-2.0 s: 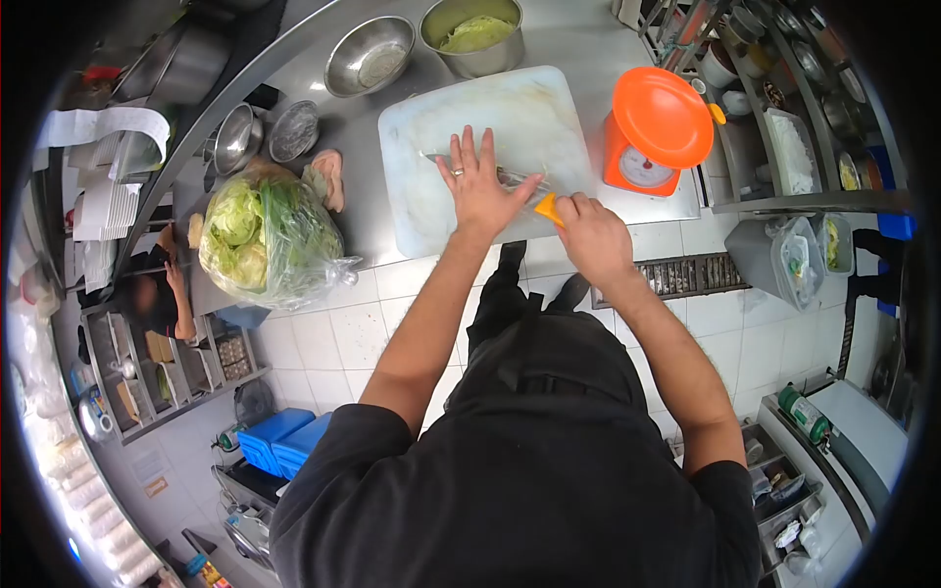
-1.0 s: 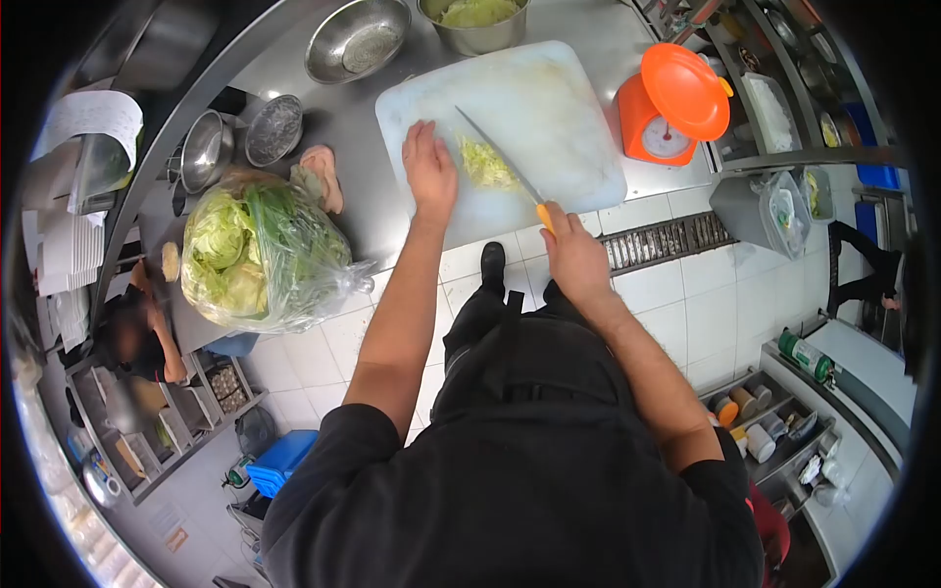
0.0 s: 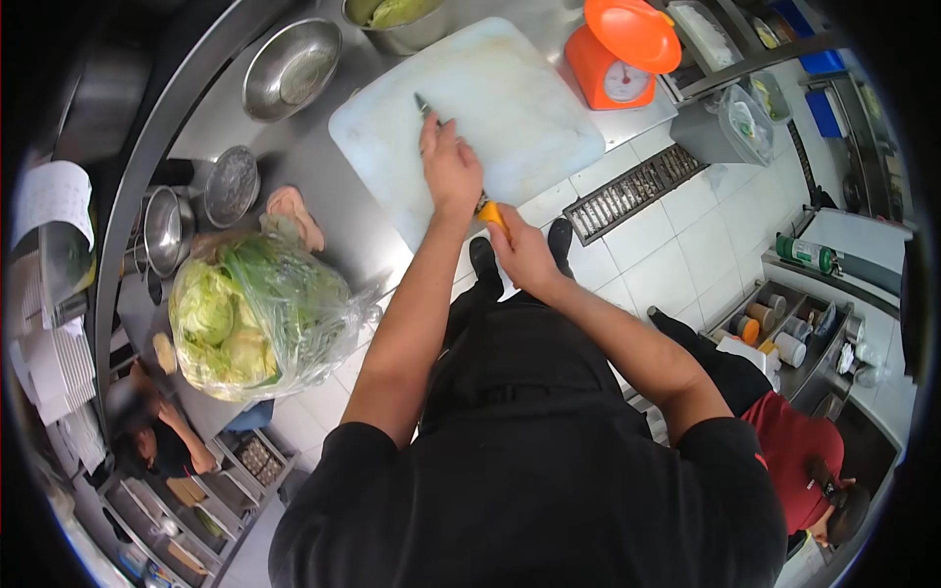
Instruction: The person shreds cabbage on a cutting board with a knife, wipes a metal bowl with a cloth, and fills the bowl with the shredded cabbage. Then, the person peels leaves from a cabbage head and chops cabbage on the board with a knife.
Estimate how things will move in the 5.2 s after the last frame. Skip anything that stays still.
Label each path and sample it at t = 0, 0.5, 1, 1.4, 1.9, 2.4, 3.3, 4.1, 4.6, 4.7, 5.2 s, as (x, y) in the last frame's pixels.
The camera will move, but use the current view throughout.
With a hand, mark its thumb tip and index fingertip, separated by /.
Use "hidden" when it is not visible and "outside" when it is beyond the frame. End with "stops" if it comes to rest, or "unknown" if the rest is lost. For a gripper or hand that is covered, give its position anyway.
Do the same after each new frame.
knife with yellow handle: (473, 191) (460, 53) (547, 87) (508, 101) (461, 119) stops
pile of chopped cabbage: (433, 57) (419, 8) hidden hidden hidden hidden hidden hidden hidden hidden hidden
cabbage head: hidden hidden hidden hidden (203, 413) (203, 413) (203, 413) (200, 381) (205, 365) stops
left hand: (462, 141)/(455, 122) outside outside (401, 32)/(398, 19) (230, 311)/(218, 309) (220, 377)/(213, 370) (240, 355)/(239, 357) (265, 349)/(266, 352) (272, 324)/(261, 342) stops
right hand: (493, 229)/(497, 211) (482, 91)/(485, 79) (613, 131)/(605, 120) (567, 126)/(558, 105) (525, 160)/(510, 127) stops

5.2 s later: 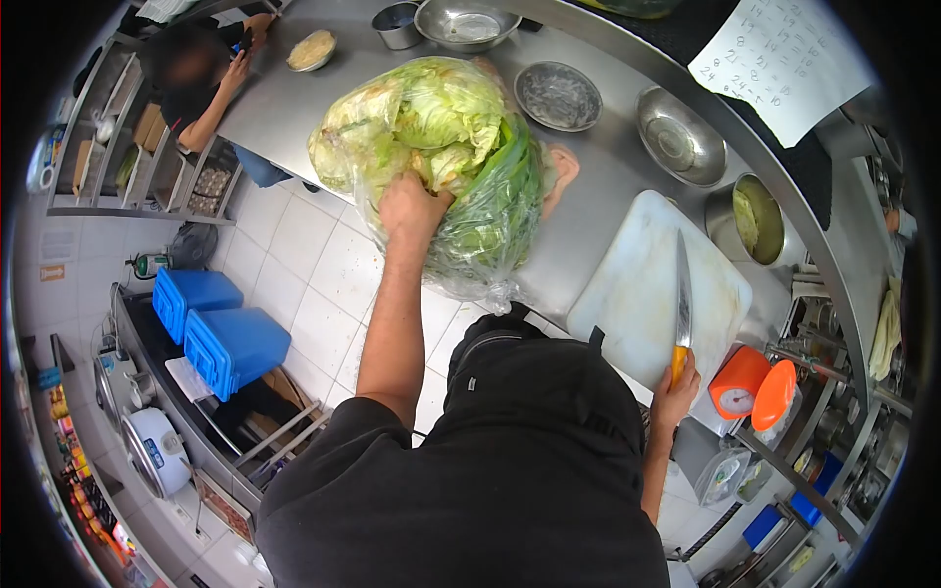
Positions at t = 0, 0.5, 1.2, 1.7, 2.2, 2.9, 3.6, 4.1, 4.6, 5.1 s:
knife with yellow handle: (682, 310) (682, 312) (684, 311) (683, 312) (684, 310) (683, 309) (683, 288) (685, 320) (685, 352) (685, 352)
cabbage head: (441, 168) (444, 165) (445, 166) (455, 166) (447, 165) (487, 170) (676, 202) (720, 283) (738, 381) (742, 541)
left hand: (446, 195)/(418, 187) (446, 193)/(422, 186) (446, 192)/(425, 186) (445, 187)/(426, 177) (430, 192)/(411, 184) (412, 184)/(384, 170) (462, 175)/(435, 140) (624, 289)/(643, 264) (680, 388)/(713, 356) (728, 521)/(748, 481)
right hand: (671, 370)/(692, 350) (672, 369)/(693, 350) (671, 370)/(692, 350) (671, 370)/(691, 350) (671, 368)/(692, 348) (671, 368)/(693, 348) (671, 330)/(689, 308) (741, 295)/(696, 249) (735, 389)/(726, 348) (732, 516)/(731, 490)

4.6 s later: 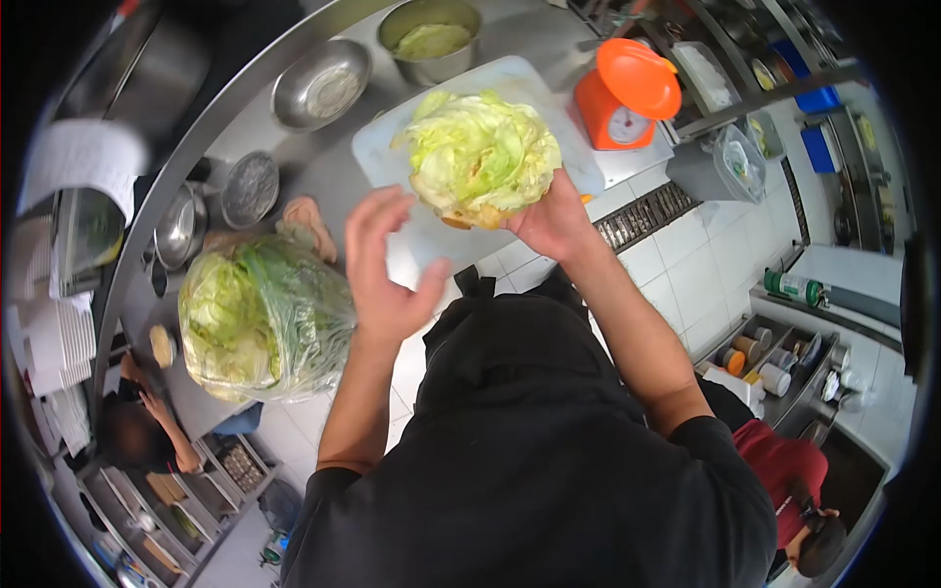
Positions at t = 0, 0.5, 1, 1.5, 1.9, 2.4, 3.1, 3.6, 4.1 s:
cabbage head: (479, 159) (719, 204) (792, 236) (813, 197) (831, 173) (831, 162) (822, 133) (828, 132) (831, 129)
left hand: (444, 244)/(415, 194) (739, 222)/(711, 162) (794, 227)/(778, 206) (809, 192)/(800, 182) (826, 166)/(818, 160) (820, 152)/(812, 147) (827, 133)/(815, 125) (831, 143)/(818, 123) (840, 141)/(825, 112)
right hand: (540, 144)/(488, 137) (745, 206)/(714, 188) (821, 249)/(802, 236) (824, 206)/(827, 202) (839, 186)/(841, 186) (845, 173)/(844, 171) (826, 145)/(821, 146) (836, 145)/(828, 145) (831, 140)/(826, 135)

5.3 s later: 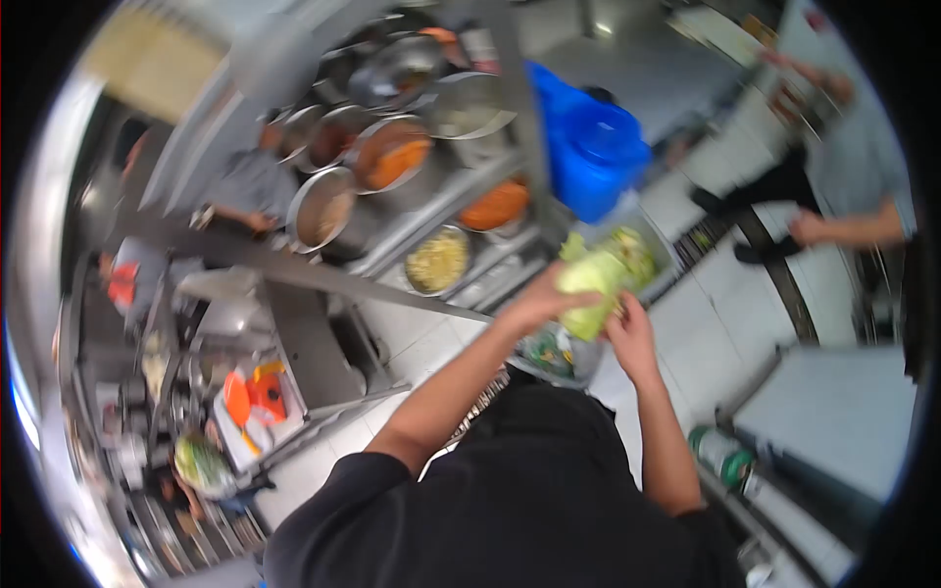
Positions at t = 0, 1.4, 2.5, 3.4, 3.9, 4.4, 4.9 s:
cabbage head: (591, 290) (610, 268) (588, 279) (555, 286) (550, 288) (552, 293) (550, 311)
outer cabbage leaves: hidden hidden (629, 257) (606, 290) (619, 273) (657, 233) (604, 244)
left hand: (601, 301)/(600, 272) (601, 266)/(609, 253) (574, 275)/(591, 265) (529, 282)/(560, 271) (519, 286)/(553, 270) (516, 290)/(548, 277) (523, 303)/(554, 290)
right hand: (608, 315)/(613, 292) (631, 277)/(633, 284) (624, 269)/(613, 273) (616, 269)/(598, 269) (637, 264)/(615, 260) (669, 235)/(660, 240) (575, 291)/(568, 264)

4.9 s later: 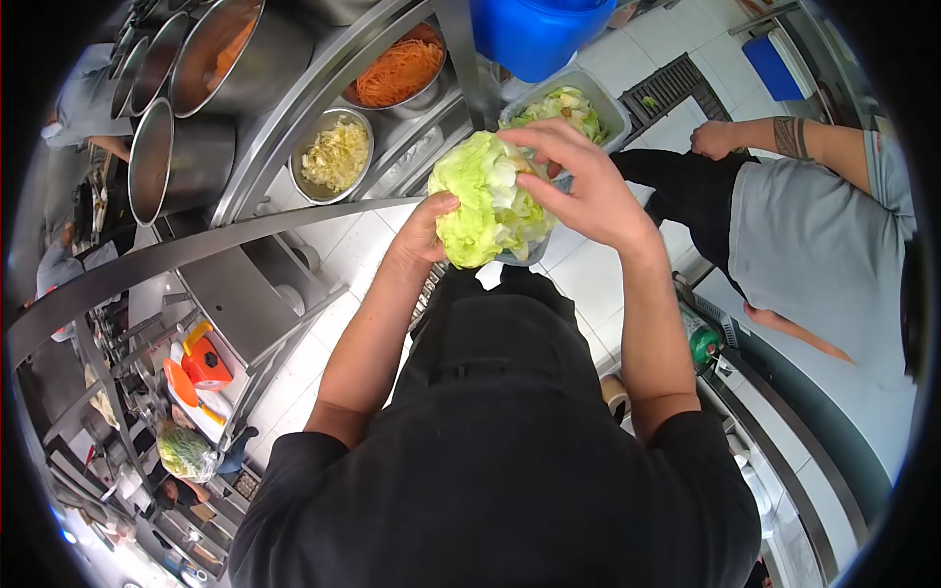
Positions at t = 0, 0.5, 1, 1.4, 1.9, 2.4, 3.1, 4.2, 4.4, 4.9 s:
cabbage head: (490, 200) (480, 218) (471, 202) (481, 204) (511, 174) (575, 156) (610, 160) (461, 246) (407, 241) (332, 248)
left hand: (451, 196)/(490, 170) (440, 217)/(481, 187) (417, 211)/(456, 160) (442, 216)/(478, 169) (503, 226)/(501, 166) (568, 248)/(593, 154) (526, 163)/(530, 148) (487, 290)/(469, 182) (454, 289)/(401, 172) (334, 322)/(295, 241)
right hand: (526, 177)/(512, 138) (527, 176)/(513, 164) (599, 139)/(600, 120) (550, 181)/(541, 165) (621, 124)/(631, 108) (600, 173)/(560, 146) (663, 182)/(615, 131) (468, 343)/(500, 151) (419, 361)/(471, 122) (362, 273)/(365, 181)

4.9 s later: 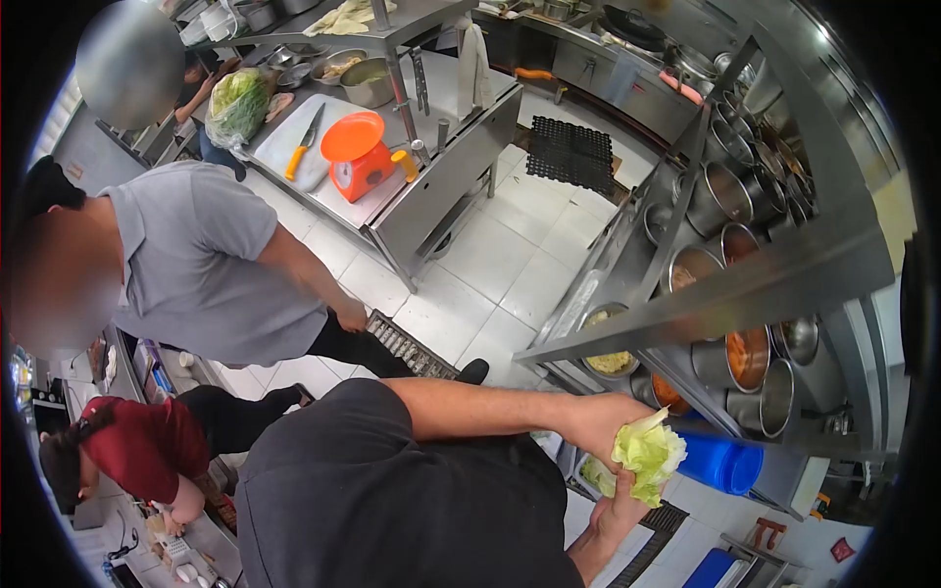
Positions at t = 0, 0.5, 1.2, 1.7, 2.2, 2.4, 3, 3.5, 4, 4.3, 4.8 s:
knife with yellow handle: (304, 143) (304, 143) (304, 143) (304, 143) (304, 143) (304, 143) (304, 143) (304, 143) (316, 138) (322, 130) (291, 98)
cabbage head: (641, 456) (607, 422) (452, 383) (298, 262) (252, 205) (259, 181) (279, 131) (292, 132) (306, 131) (308, 130) (279, 114)
left hand: (621, 482)/(655, 444) (587, 430)/(609, 404) (440, 418)/(434, 331) (277, 241)/(290, 246) (236, 191)/(244, 204) (241, 173)/(248, 184) (272, 118)/(279, 128) (296, 113)/(296, 122) (313, 111)/(313, 118) (315, 109)/(315, 111) (274, 100)/(289, 96)
right hand: (622, 470)/(659, 449) (594, 426)/(612, 409) (456, 391)/(467, 362) (289, 272)/(304, 247) (244, 211)/(247, 203) (250, 189)/(254, 182) (271, 129)/(276, 130) (286, 130)/(311, 120) (307, 151)/(331, 130) (310, 152)/(330, 133) (285, 103)/(297, 94)

